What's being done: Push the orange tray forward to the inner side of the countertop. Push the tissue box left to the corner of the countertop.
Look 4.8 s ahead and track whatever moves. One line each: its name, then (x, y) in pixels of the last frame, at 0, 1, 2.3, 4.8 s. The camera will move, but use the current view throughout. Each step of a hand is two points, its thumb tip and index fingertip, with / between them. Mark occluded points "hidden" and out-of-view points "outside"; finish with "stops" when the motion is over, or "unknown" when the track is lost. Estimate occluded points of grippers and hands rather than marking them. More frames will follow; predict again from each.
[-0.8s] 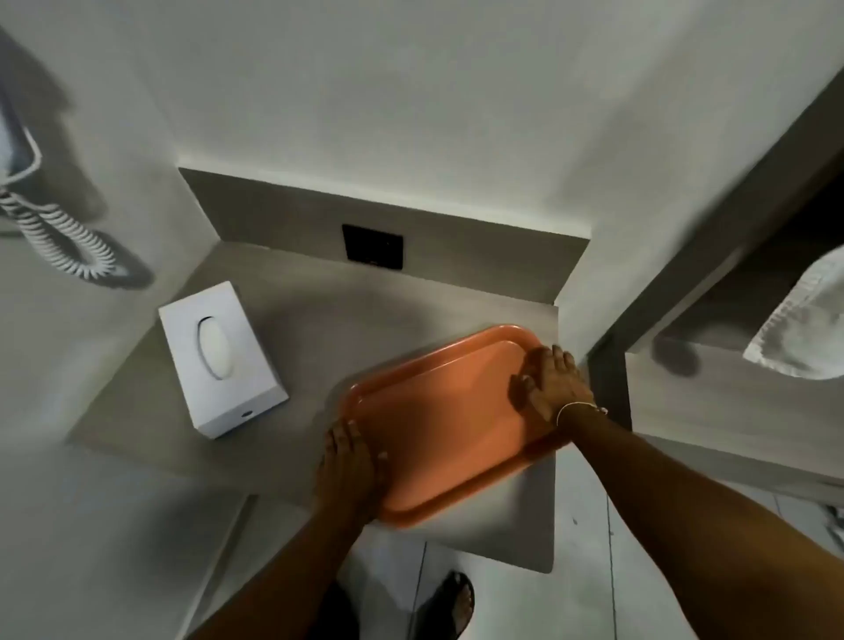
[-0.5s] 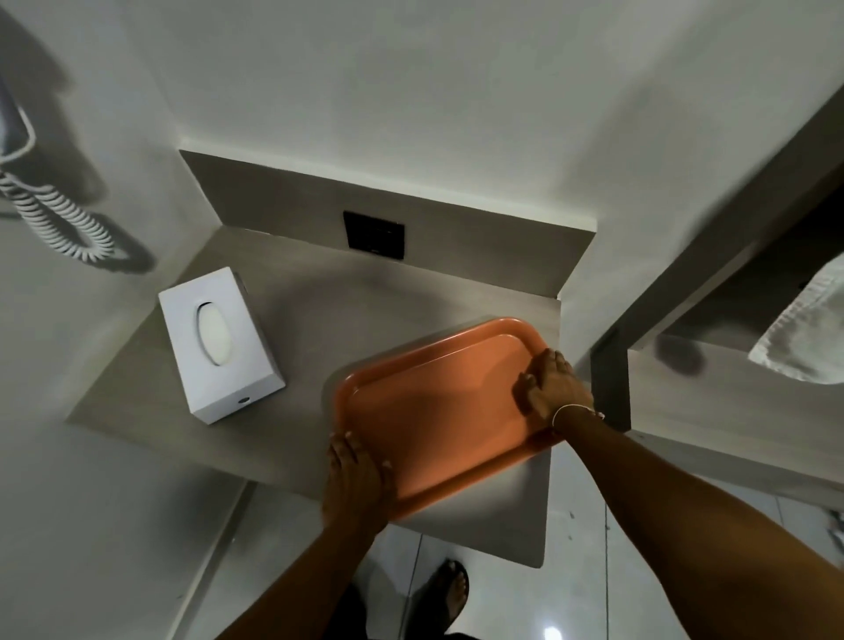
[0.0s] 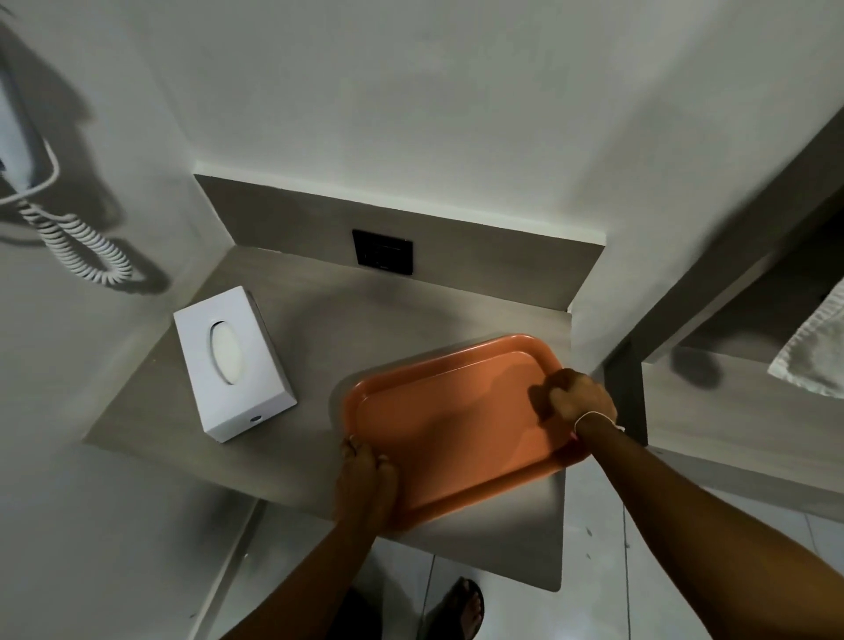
orange plastic tray: (459, 429) (419, 336) (412, 318) (385, 309)
white tissue box: (232, 362) (232, 362) (232, 362) (233, 291)
left hand: (379, 462)/(363, 444) (343, 317)/(346, 315) (353, 383)/(345, 345) (187, 301)/(181, 276)
right hand: (542, 386)/(548, 389) (512, 348)/(506, 351) (430, 406)/(463, 378) (214, 308)/(227, 281)

